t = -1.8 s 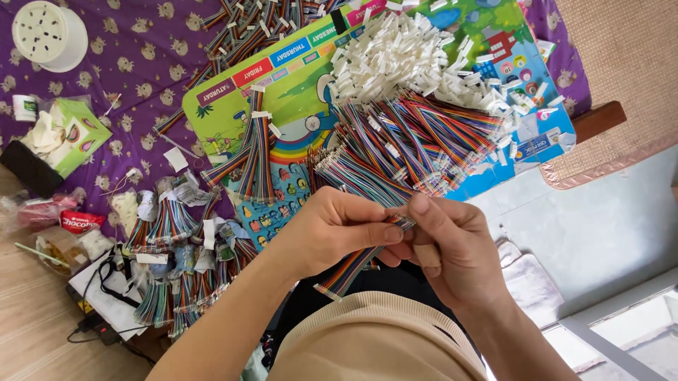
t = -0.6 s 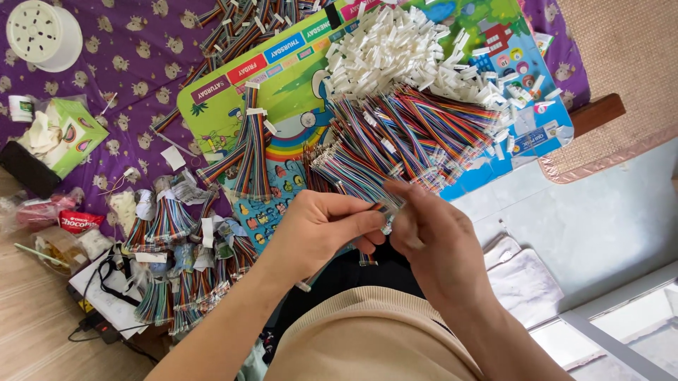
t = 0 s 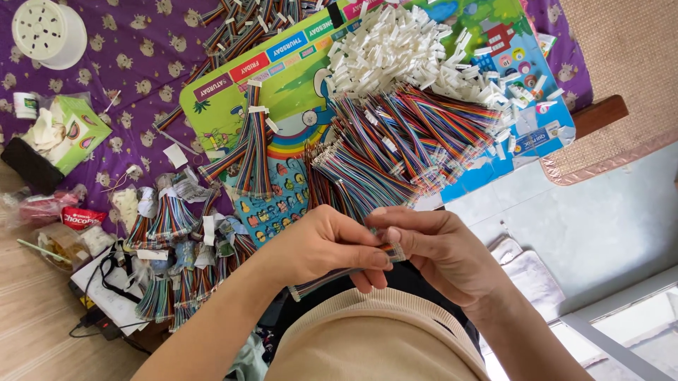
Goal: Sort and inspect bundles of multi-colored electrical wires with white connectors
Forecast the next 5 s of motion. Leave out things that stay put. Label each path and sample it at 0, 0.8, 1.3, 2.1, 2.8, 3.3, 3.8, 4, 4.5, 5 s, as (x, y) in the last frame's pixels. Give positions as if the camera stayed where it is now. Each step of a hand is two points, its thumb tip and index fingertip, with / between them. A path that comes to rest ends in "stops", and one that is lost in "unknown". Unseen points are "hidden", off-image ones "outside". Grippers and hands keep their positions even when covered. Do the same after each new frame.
multi-colored ribbon wire: (339, 271) (325, 271) (320, 264) (318, 261) (321, 258) (323, 258) (324, 258) (329, 248) (333, 254) (340, 245)
white plastic connector: (393, 240) (391, 248) (389, 251) (385, 248) (385, 252) (385, 252) (385, 252) (383, 242) (381, 249) (385, 238)
left hand: (386, 264)/(392, 266) (377, 262)/(379, 273) (374, 261)/(373, 272) (372, 256)/(364, 269) (369, 262)/(377, 265) (369, 261)/(379, 266) (367, 260)/(376, 268) (372, 255)/(373, 266) (366, 254)/(370, 279) (372, 243)/(362, 264)
right hand: (390, 233)/(376, 217) (400, 246)/(388, 239) (399, 252)/(386, 242) (392, 250)/(383, 240) (388, 255)/(379, 249) (385, 256)/(378, 249) (388, 257)/(380, 249) (382, 247)/(378, 241) (384, 253)/(379, 250) (385, 241)/(382, 235)

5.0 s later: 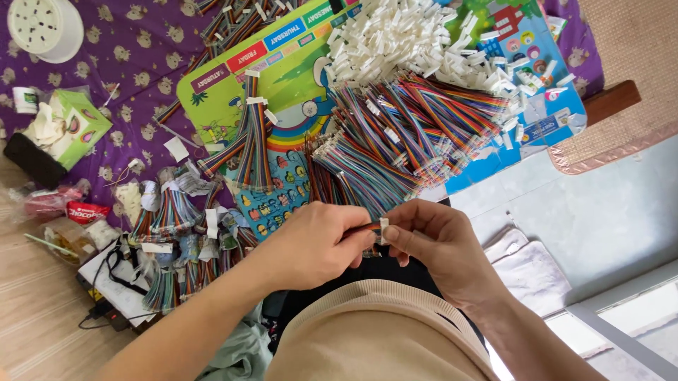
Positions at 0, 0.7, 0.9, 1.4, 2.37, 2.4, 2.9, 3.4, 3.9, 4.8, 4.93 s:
multi-colored ribbon wire: (337, 237) (264, 154) (274, 155) stops
white plastic connector: (383, 230) (273, 109) (290, 113) stops
multi-colored ribbon wire: hidden (378, 161) (375, 163) (378, 153) (361, 242) (364, 242) (349, 246) (353, 239) (353, 223) (349, 245) (350, 241)
white plastic connector: (424, 236) (436, 192) (435, 202) (431, 235) hidden hidden hidden hidden hidden hidden hidden
left hand: (372, 234)/(361, 256) (282, 133)/(261, 106) (324, 154)/(324, 138) (385, 185)/(392, 188) (405, 205)/(398, 224) (411, 212)/(400, 231) (393, 221)/(394, 228) (388, 214)/(396, 218) (386, 202)/(392, 219) (386, 211)/(393, 216) (383, 209)/(390, 212)
right hand: (385, 231)/(382, 225) (415, 187)/(419, 181) (410, 187)/(421, 178) (417, 193)/(403, 219) (415, 181)/(399, 201) (411, 178)/(388, 188) (408, 189)/(390, 196) (415, 186)/(388, 201) (410, 185)/(392, 207) (419, 188)/(383, 196) (420, 187)/(385, 192)

